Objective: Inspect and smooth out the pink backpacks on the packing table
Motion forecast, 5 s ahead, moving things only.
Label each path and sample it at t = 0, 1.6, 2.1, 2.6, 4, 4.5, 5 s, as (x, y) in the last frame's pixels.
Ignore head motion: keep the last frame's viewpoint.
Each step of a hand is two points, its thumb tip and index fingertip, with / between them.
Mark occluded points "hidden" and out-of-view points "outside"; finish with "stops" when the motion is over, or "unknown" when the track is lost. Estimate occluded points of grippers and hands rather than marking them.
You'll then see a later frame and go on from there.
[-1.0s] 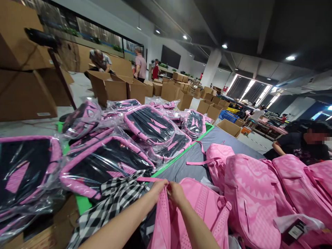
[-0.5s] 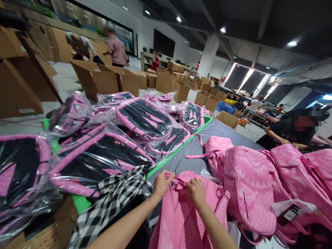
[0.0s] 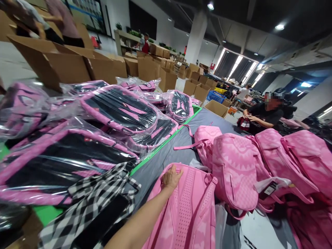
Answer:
pink backpack: (183, 213) (179, 216) (177, 215) (179, 195) (180, 199) (178, 194) (179, 198)
left hand: (180, 170)/(176, 168) (208, 192)/(212, 188) unknown

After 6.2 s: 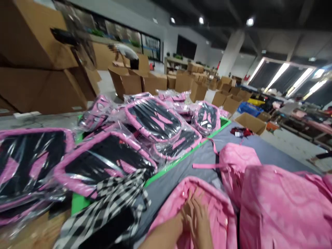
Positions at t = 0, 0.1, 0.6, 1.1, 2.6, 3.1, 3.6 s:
pink backpack: (195, 225) (195, 238) outside outside outside outside outside
right hand: (190, 218)/(188, 203) outside/(189, 243) outside outside outside outside outside

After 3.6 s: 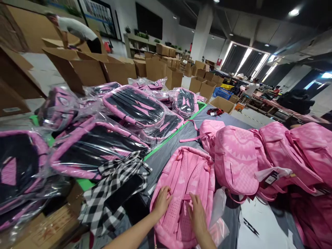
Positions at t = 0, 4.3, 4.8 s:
pink backpack: (184, 194) (156, 152) (156, 152)
pink backpack: (236, 160) (209, 214) (210, 200)
left hand: (169, 195)/(172, 190) (189, 185)/(186, 179) (206, 165)/(202, 166)
right hand: (192, 205)/(188, 192) (247, 241)/(243, 242) (209, 175)/(206, 165)

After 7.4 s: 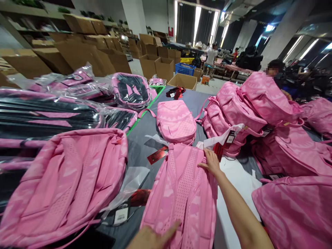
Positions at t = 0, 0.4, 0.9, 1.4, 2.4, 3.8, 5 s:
pink backpack: (182, 201) (187, 178) (184, 189) (184, 181) (179, 187) (184, 184) (176, 201)
left hand: (167, 222)/(173, 202) (188, 154)/(186, 145) (178, 169)/(183, 166) (193, 173)/(191, 159) (190, 172)/(192, 163) (175, 200)/(181, 190) (180, 217)/(177, 195)
right hand: (198, 164)/(202, 150) (200, 164)/(205, 155) (201, 177)/(200, 168) (197, 163)/(198, 160) (190, 191)/(188, 179) (172, 234)/(172, 235) (189, 223)/(187, 213)

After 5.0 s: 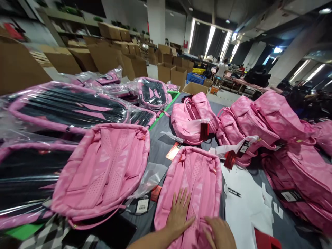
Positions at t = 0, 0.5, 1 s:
pink backpack: (191, 197) (191, 192) (191, 188)

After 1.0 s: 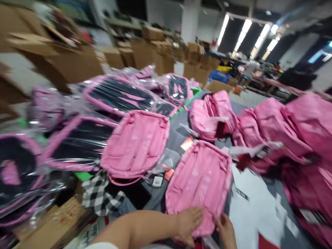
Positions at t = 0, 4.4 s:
pink backpack: (200, 185) (131, 138)
pink backpack: (219, 111) (206, 182)
left hand: (197, 242)/(206, 217) (186, 167)/(185, 166)

